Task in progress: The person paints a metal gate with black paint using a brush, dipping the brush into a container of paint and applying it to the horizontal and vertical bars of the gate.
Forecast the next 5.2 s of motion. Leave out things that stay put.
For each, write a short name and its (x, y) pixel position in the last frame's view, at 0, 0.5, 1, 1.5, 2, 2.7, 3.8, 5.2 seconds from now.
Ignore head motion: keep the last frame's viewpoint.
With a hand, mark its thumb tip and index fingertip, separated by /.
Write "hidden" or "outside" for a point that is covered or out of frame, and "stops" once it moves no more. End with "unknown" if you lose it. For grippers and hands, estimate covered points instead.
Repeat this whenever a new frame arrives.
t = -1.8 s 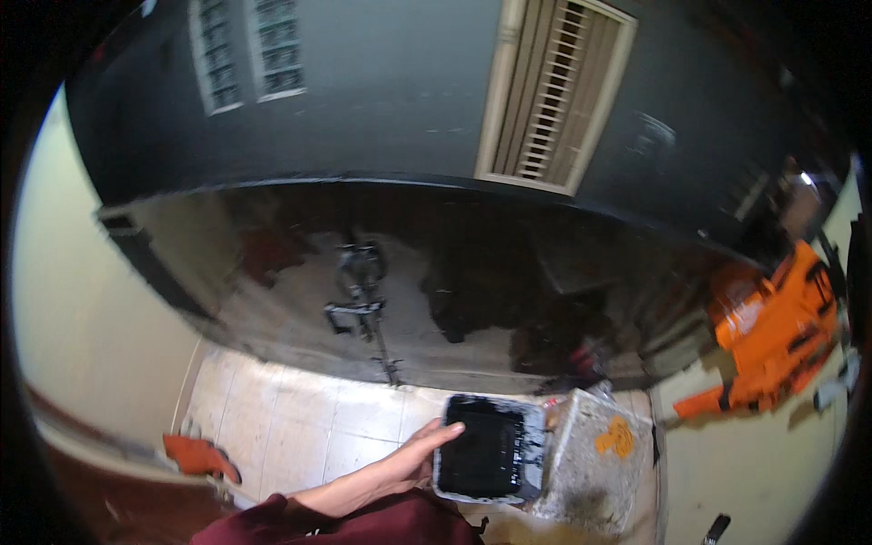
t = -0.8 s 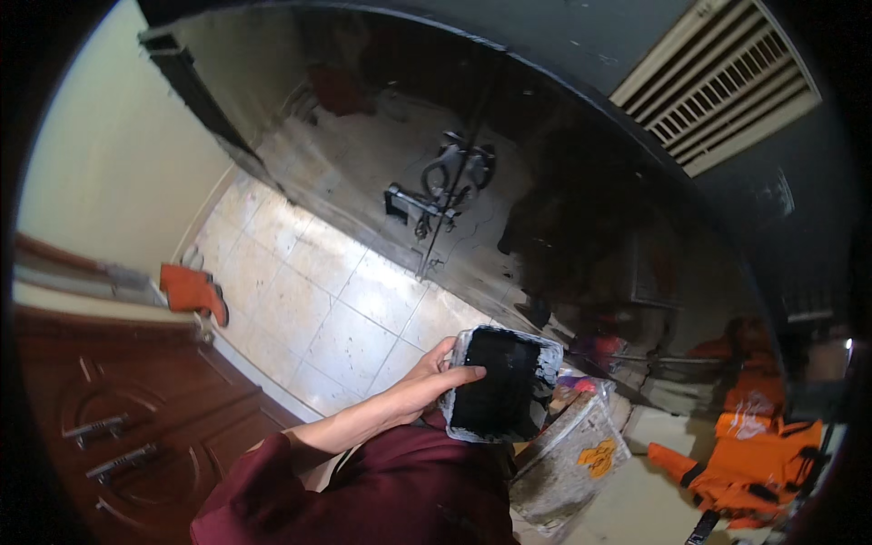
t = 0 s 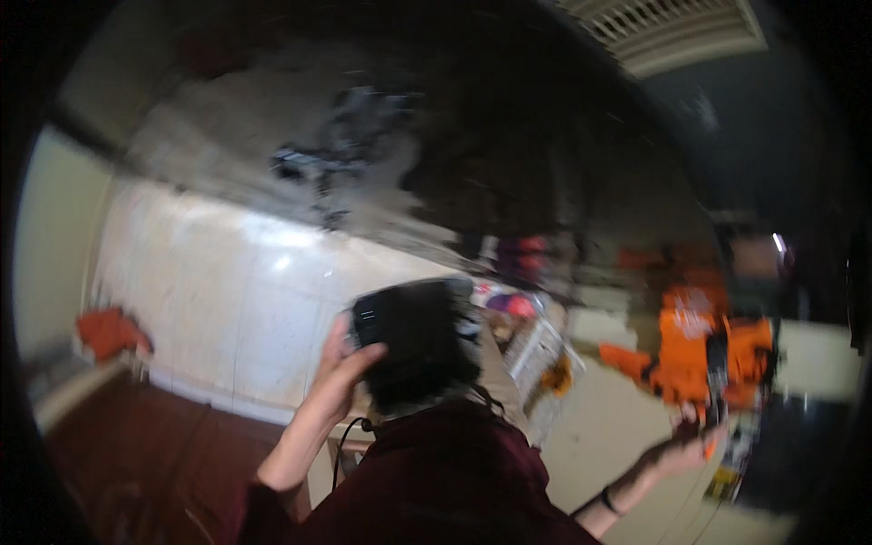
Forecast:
square container of black paint: (416, 343) (380, 310) (431, 286) (467, 291) (454, 294) (454, 310) (511, 364) (481, 370)
orange-handled paintbrush: (717, 395) (724, 410) (653, 480) (651, 525) (648, 486) (634, 482) outside (551, 521)
left hand: (374, 347)/(367, 312) (329, 307)/(338, 290) (423, 262)/(406, 251) (454, 279)/(455, 242) (443, 259)/(442, 264) (439, 278)/(437, 276) (509, 323)/(504, 326) (472, 344)/(477, 325)
right hand: (729, 426)/(723, 397) (727, 451)/(723, 420) (650, 510)/(649, 489) (644, 543)/(647, 526) (646, 515)/(644, 497) (630, 510)/(629, 495) outside outside/(549, 544)

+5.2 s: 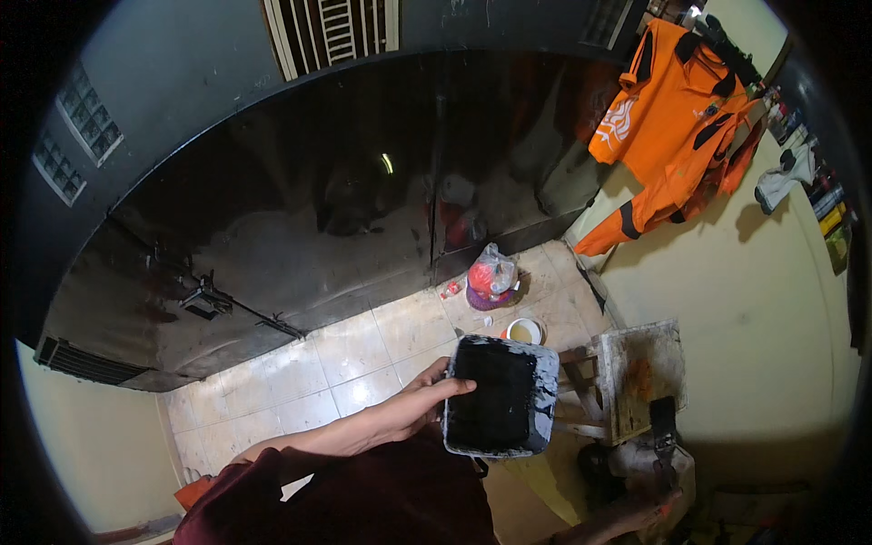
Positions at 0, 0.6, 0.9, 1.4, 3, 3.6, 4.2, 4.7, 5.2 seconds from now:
square container of black paint: (499, 396) (336, 310) (359, 269) (366, 216) (372, 174) (434, 177) (396, 194) (379, 221) (373, 212)
orange-handled paintbrush: (665, 456) (401, 304) (436, 270) (429, 143) (479, 121) (531, 158) (410, 5) outside outside
left hand: (472, 385)/(472, 361) (303, 308)/(319, 297) (315, 263)/(331, 260) (331, 218)/(337, 214) (334, 183)/(344, 187) (396, 180)/(401, 191) (360, 191)/(359, 191) (341, 217)/(353, 208) (334, 205)/(350, 197)
right hand: (679, 488)/(678, 474) (435, 306)/(418, 311) (449, 261)/(454, 273) (453, 130)/(450, 132) (499, 104)/(493, 117) (584, 137)/(554, 150) outside/(431, 0) outside outside

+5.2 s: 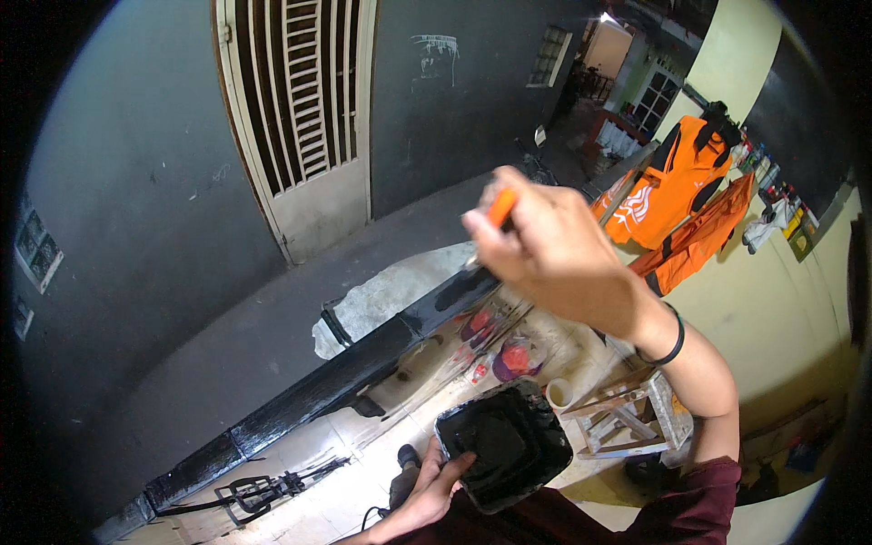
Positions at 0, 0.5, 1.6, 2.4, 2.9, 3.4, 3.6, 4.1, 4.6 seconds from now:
square container of black paint: (504, 446) (517, 436) (522, 428) (534, 419) (539, 413) stops
orange-handled paintbrush: (488, 234) (455, 236) (554, 198) (519, 229) (582, 191) (586, 208) (572, 228) (569, 223) (549, 226)
left hand: (469, 454)/(464, 426) (486, 448)/(480, 422) (490, 438)/(479, 414) (503, 427)/(491, 408) (511, 421)/(497, 401) (510, 421)/(500, 397) (510, 421)/(497, 397) (508, 420)/(498, 399) (506, 420)/(499, 408)
right hand: (474, 222)/(501, 220) (464, 186)/(480, 209) (543, 169)/(561, 179) (531, 202)/(520, 216) (581, 167)/(587, 184) (582, 196)/(592, 206) (574, 209)/(584, 216) (563, 209)/(579, 213) (534, 233)/(548, 225)

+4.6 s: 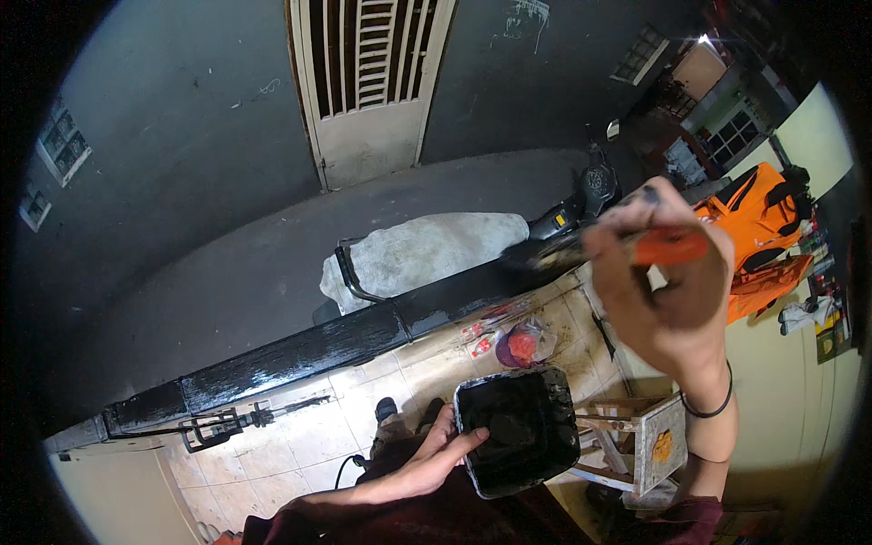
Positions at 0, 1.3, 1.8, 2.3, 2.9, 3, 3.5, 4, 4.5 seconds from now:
square container of black paint: (516, 431) (513, 431) (518, 432) (516, 429) (500, 429) (497, 430) (511, 435) stops
orange-handled paintbrush: (597, 251) (608, 284) (586, 299) (558, 297) (677, 257) (643, 270) (585, 329) (599, 307) (597, 279)
left hand: (479, 430)/(479, 411) (480, 430)/(474, 410) (484, 433)/(472, 403) (484, 436)/(471, 406) (466, 439)/(457, 412) (465, 440)/(454, 413) (477, 443)/(467, 415) stops
right hand: (574, 254)/(596, 248) (620, 317)/(644, 241) (612, 319)/(606, 281) (582, 311)/(576, 276) (695, 251)/(668, 234) (657, 272)/(635, 244) (586, 348)/(588, 299) (616, 315)/(609, 280) (603, 283)/(601, 267)

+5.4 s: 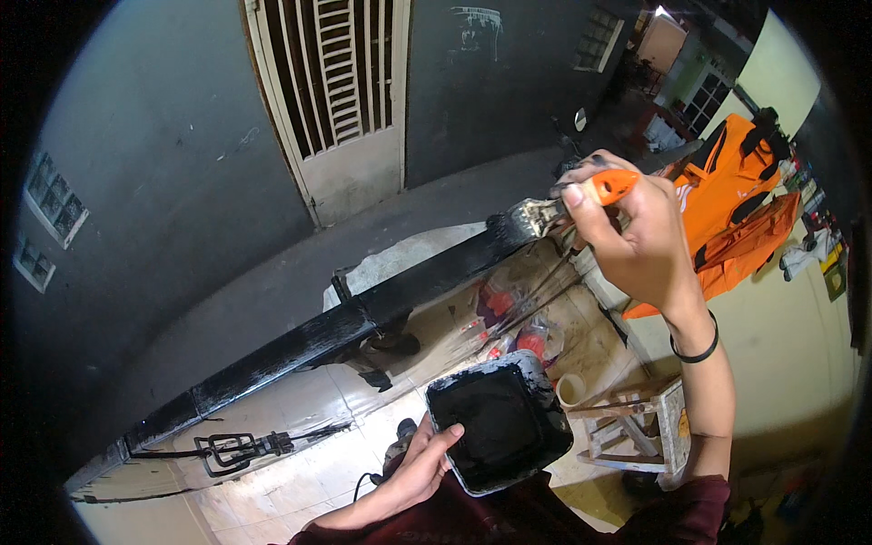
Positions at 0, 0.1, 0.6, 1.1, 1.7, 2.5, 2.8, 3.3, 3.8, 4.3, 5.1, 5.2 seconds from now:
square container of black paint: (499, 421) (498, 419) (499, 417) (498, 423) (478, 439) (500, 441) (502, 437) (504, 432) (506, 427) (505, 447) (472, 430) (471, 429)
orange-handled paintbrush: (561, 208) (544, 218) (558, 210) (444, 226) (569, 149) (430, 172) (491, 167) (442, 140) (243, 266) (196, 287) (370, 211) (359, 212)
left hand: (459, 429)/(453, 406) (459, 426)/(453, 404) (458, 419)/(455, 400) (460, 424)/(461, 410) (443, 441)/(450, 416) (480, 436)/(464, 397) (475, 442)/(467, 405) (467, 440)/(465, 406) (476, 438)/(477, 408) (477, 443)/(475, 409) (445, 434)/(438, 408) (440, 437)/(432, 412)
right hand: (565, 196)/(565, 195) (556, 208)/(558, 202) (565, 186)/(568, 194) (459, 186)/(464, 196) (563, 112)/(573, 132) (413, 141)/(438, 152) (476, 124)/(488, 134) (430, 118)/(444, 126) (230, 227)/(247, 240) (184, 255)/(201, 262) (347, 156)/(375, 182) (330, 168)/(364, 188)

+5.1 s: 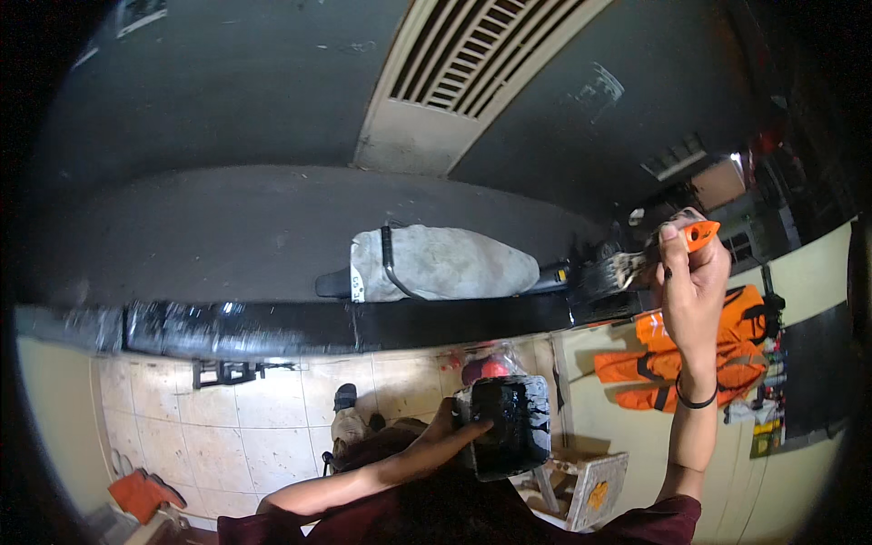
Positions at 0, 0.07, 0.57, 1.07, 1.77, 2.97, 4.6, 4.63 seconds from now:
square container of black paint: (505, 426) (503, 426) (423, 469) (374, 483) (271, 482) (249, 486) stops
orange-handled paintbrush: (646, 259) (653, 260) (628, 295) (596, 297) (188, 362) (121, 333) (181, 425) (165, 419)
left hand: (490, 423)/(471, 397) (483, 424)/(462, 399) (396, 488)/(378, 459) (335, 511)/(339, 474) (227, 494)/(234, 456) (202, 498)/(222, 467) stops
right hand: (663, 223)/(657, 246) (664, 228)/(661, 249) (654, 265)/(631, 274) (627, 264)/(598, 270) (159, 358)/(200, 290) (102, 325)/(137, 315) (224, 469)/(188, 420) (209, 464)/(174, 414)

